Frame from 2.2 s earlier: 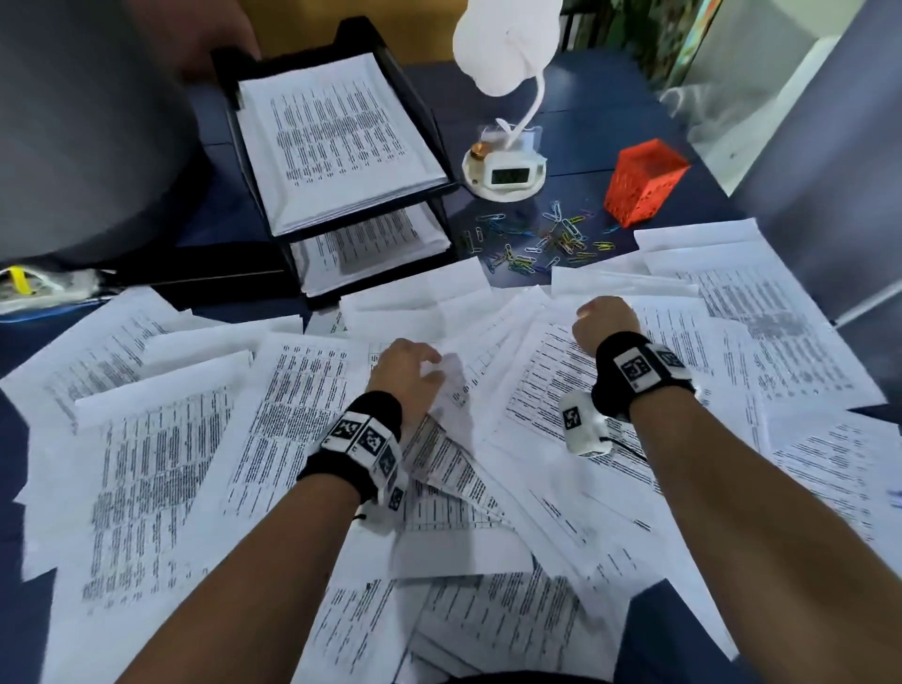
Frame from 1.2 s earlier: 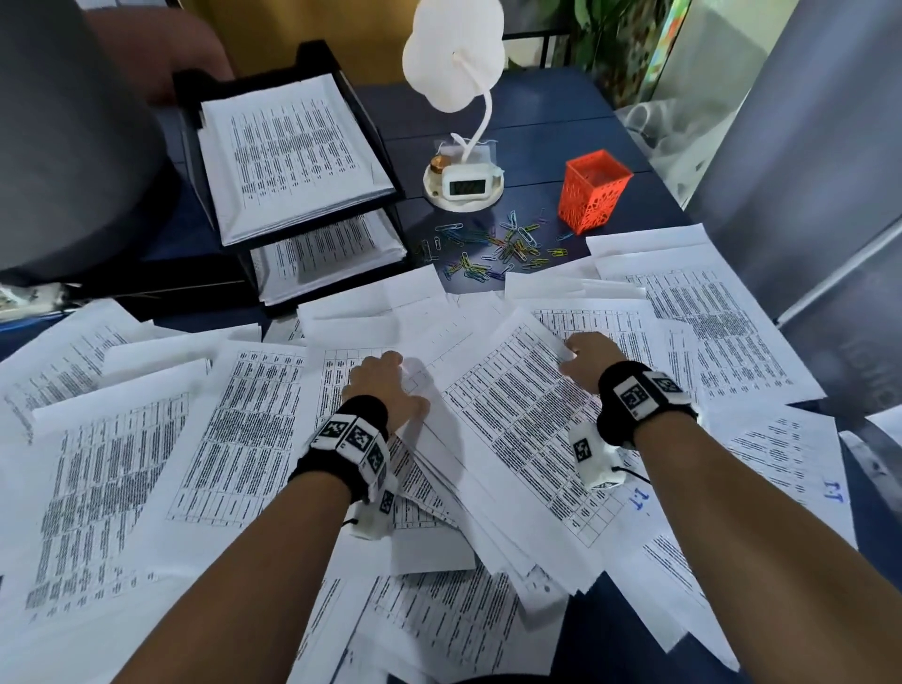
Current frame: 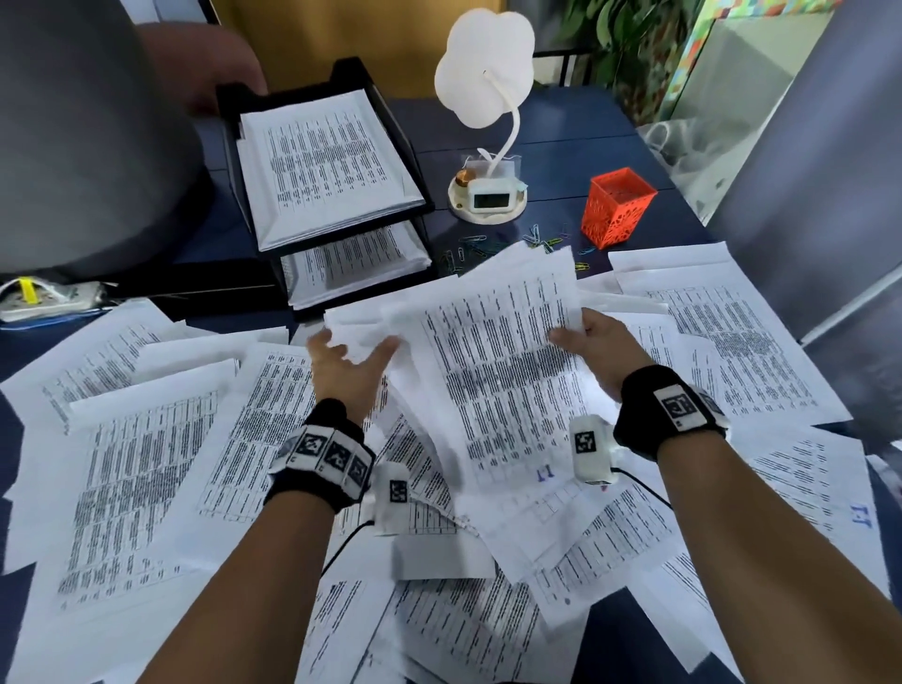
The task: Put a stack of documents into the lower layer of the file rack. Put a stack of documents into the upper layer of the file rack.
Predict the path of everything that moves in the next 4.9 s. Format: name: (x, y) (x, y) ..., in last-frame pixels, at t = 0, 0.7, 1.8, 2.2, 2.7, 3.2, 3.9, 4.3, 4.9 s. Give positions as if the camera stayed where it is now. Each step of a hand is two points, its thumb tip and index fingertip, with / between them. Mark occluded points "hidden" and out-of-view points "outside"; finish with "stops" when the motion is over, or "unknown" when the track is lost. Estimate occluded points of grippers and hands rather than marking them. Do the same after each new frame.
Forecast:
stack of documents with blue IT mark: (500, 381) (447, 293) (394, 312) (364, 347) (324, 299) (309, 254) (300, 237) (319, 263) (319, 263)
stack of documents with red IT mark: hidden hidden hidden hidden (528, 463) (528, 463) (528, 463) (528, 463) (511, 430)
left hand: (395, 335)/(336, 328) (358, 264)/(343, 256) (352, 337)/(348, 330) (335, 377)/(318, 371) (310, 388)/(302, 370) (311, 324)/(303, 318) (356, 398)/(326, 343) (355, 396)/(335, 336) (417, 394)/(399, 362)
right hand: (546, 333)/(544, 327) (520, 278)/(525, 246) (488, 351)/(496, 356) (475, 370)/(456, 364) (441, 306)/(429, 306) (428, 291)/(424, 282) (416, 232)/(419, 238) (468, 292)/(466, 296) (529, 370)/(535, 354)

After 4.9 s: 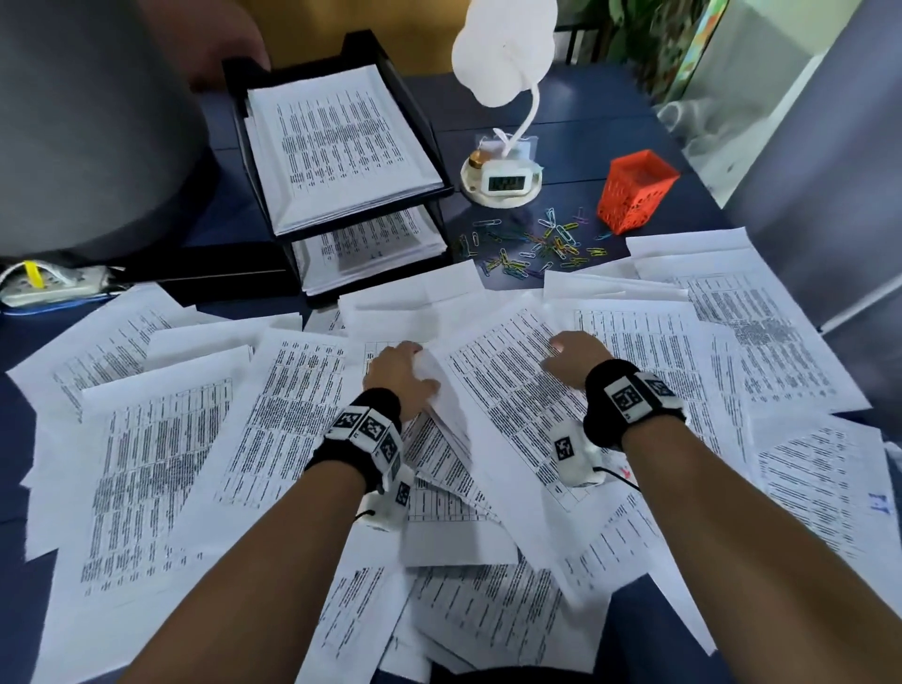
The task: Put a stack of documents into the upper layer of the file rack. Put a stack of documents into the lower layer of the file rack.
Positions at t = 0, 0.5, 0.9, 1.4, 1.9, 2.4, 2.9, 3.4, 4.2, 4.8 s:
stack of documents with red IT mark: (524, 416) (507, 394) (460, 279) (433, 284) (439, 291) (432, 270) (375, 230) (353, 148) (331, 147) (341, 150)
left hand: (436, 381)/(416, 348) (413, 345)/(410, 349) (385, 314)/(372, 307) (363, 316)/(337, 291) (372, 315)/(346, 292) (362, 294)/(362, 287) (317, 277)/(298, 269) (294, 274)/(276, 245) (289, 214)/(287, 222) (345, 307)/(330, 273)
right hand: (548, 357)/(553, 341) (549, 338)/(563, 333) (534, 275)/(551, 280) (511, 284)/(507, 258) (515, 302)/(514, 275) (496, 316)/(497, 277) (474, 309)/(469, 303) (440, 233)/(434, 226) (422, 175)/(431, 161) (512, 294)/(509, 291)

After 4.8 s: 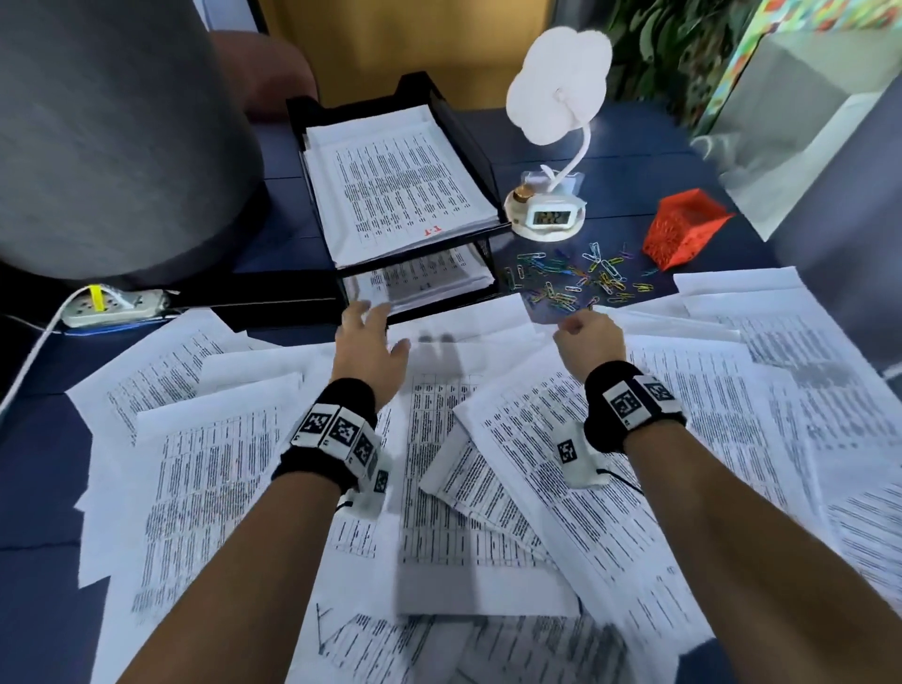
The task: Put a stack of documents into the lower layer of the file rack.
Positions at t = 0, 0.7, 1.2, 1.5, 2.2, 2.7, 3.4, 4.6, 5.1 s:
stack of printed documents: (571, 472) (560, 449) (565, 461) (547, 444) (515, 445) (524, 471) (479, 474) (443, 300) (425, 324)
left hand: (401, 340)/(386, 305) (489, 421)/(455, 401) (493, 419)/(482, 417) (471, 409)/(465, 398) (443, 413)/(445, 391) (405, 445)/(405, 413) (417, 417)/(398, 374) (366, 312)/(368, 311) (368, 344)/(363, 340)
right hand: (565, 331)/(561, 327) (608, 419)/(609, 397) (644, 415)/(658, 385) (663, 402)/(654, 381) (588, 337)/(596, 329) (585, 401)/(585, 380) (529, 400)/(531, 382) (510, 316)/(517, 291) (504, 375)/(499, 364)

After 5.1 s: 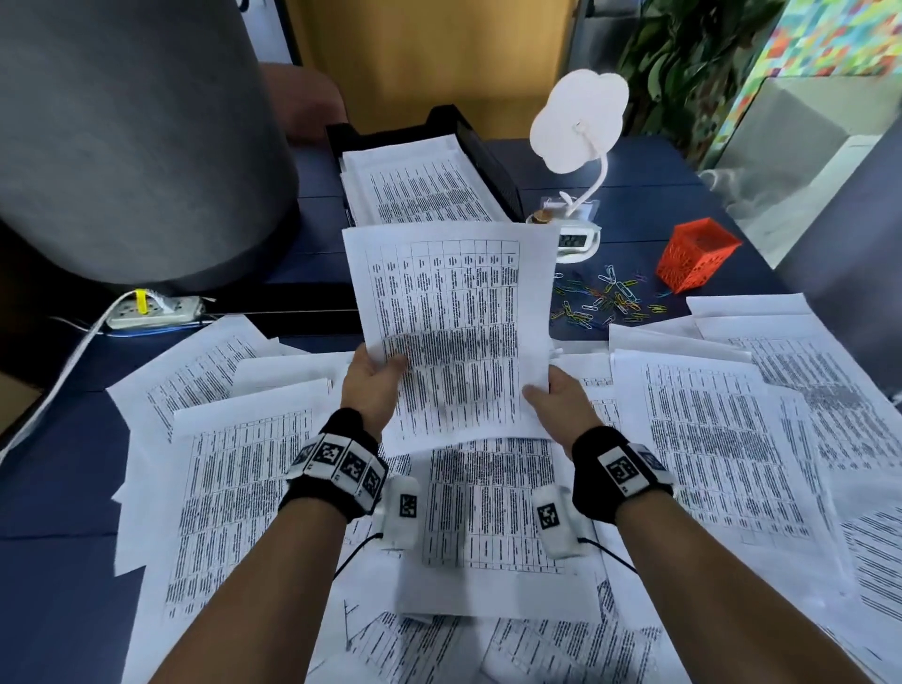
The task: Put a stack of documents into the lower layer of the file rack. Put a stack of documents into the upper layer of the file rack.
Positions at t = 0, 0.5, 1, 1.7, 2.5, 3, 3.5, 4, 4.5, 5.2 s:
stack of printed documents: (454, 336) (466, 387) (457, 328) (448, 291) (434, 299) stops
stack of documents with printed tables: (486, 501) (486, 501) (486, 501) (486, 501) (486, 501) (486, 472) (453, 490) (422, 486) (394, 440) (360, 320)
left hand: (401, 352)/(395, 349) (415, 409)/(389, 397) (411, 389)/(400, 379) (436, 412)/(407, 369) (433, 432)/(416, 372) (429, 414)/(413, 394) (357, 448)/(308, 426) (332, 449)/(324, 451) (325, 429)/(323, 421) (304, 365)/(281, 349)
right hand: (527, 386)/(521, 376) (543, 424)/(535, 410) (519, 351)/(521, 344) (495, 304)/(513, 291) (525, 336)/(520, 336) (541, 387)/(574, 360) (532, 433)/(529, 424) (499, 427)/(505, 423) (465, 414)/(477, 410) (435, 355)/(434, 327)

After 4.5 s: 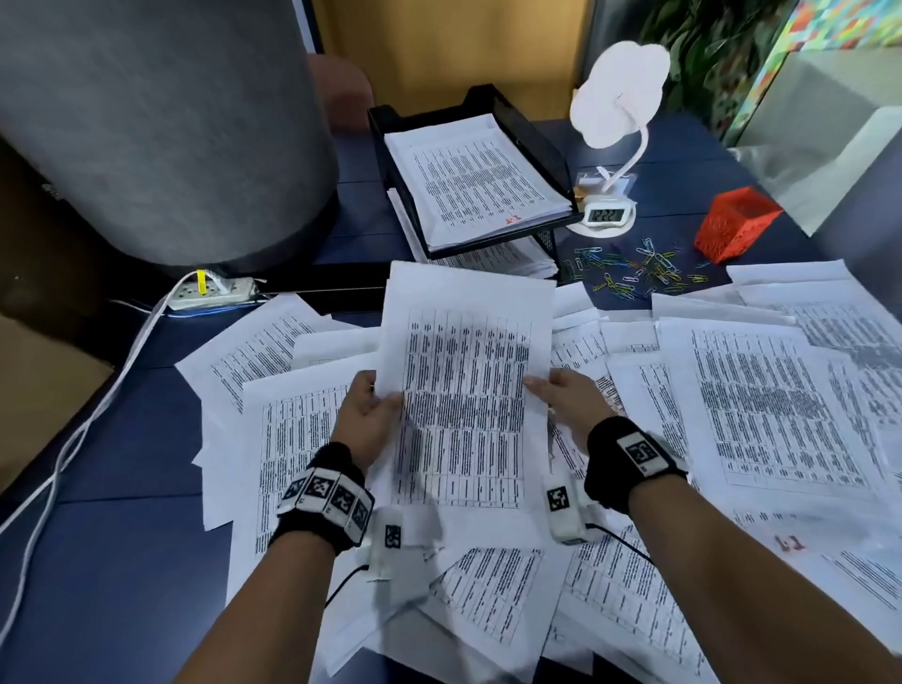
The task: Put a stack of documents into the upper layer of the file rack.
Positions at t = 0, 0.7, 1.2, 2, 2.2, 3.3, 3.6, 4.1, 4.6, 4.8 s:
stack of documents with printed tables: (462, 402) (437, 287) (413, 251) (477, 170) (487, 161) (471, 184) stops
stack of documents with printed tables: (293, 451) (293, 451) (293, 451) (293, 451) (293, 451) (293, 451) (293, 451) (341, 471) (363, 464) (369, 463)
left hand: (397, 392)/(395, 385) (380, 330)/(355, 317) (371, 299)/(368, 322) (423, 329)/(411, 318) (444, 378)/(410, 350) (444, 412)/(412, 359) (425, 420)/(393, 367) (329, 426)/(299, 417) (327, 421)/(274, 405) (334, 414)/(295, 394)
right hand: (525, 377)/(534, 376) (503, 319)/(503, 291) (505, 351)/(501, 343) (551, 250)/(553, 249) (554, 223)/(557, 220) (554, 216)/(563, 203) (520, 296)/(521, 289) (473, 381)/(473, 374) (437, 391)/(444, 401) (434, 402)/(454, 400)

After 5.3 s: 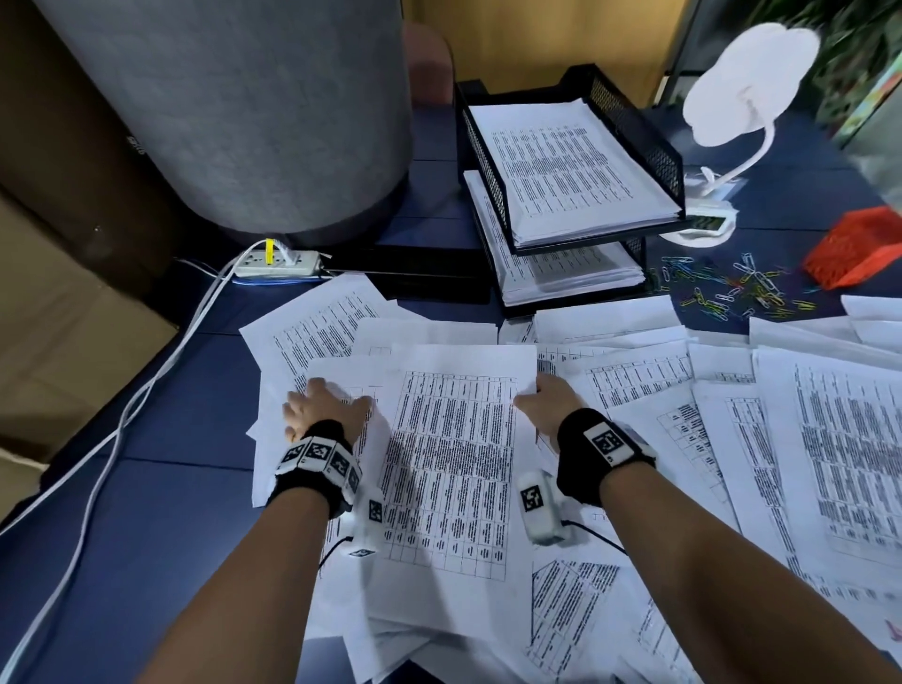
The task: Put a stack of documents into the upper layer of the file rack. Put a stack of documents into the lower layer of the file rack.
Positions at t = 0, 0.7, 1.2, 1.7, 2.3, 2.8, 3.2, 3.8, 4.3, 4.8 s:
stack of documents with printed tables: (448, 472) (461, 457) (465, 409) (503, 248) (487, 272) (573, 187) (602, 162) (587, 161) (579, 157) (577, 164)
left hand: (368, 401)/(324, 385) (396, 366)/(370, 352) (404, 337)/(383, 329) (413, 274)/(409, 273) (426, 330)/(423, 329) (482, 303)/(476, 292) (519, 262)/(519, 251) (505, 295)/(501, 279) (476, 327)/(468, 317) (412, 388)/(400, 382)
right hand: (520, 397)/(529, 402) (527, 384)/(533, 385) (525, 373)/(527, 369) (573, 256)/(582, 248) (556, 369)/(552, 352) (617, 325)/(619, 323) (633, 264)/(641, 268) (639, 221)/(647, 216) (630, 214)/(651, 207) (554, 342)/(562, 333)

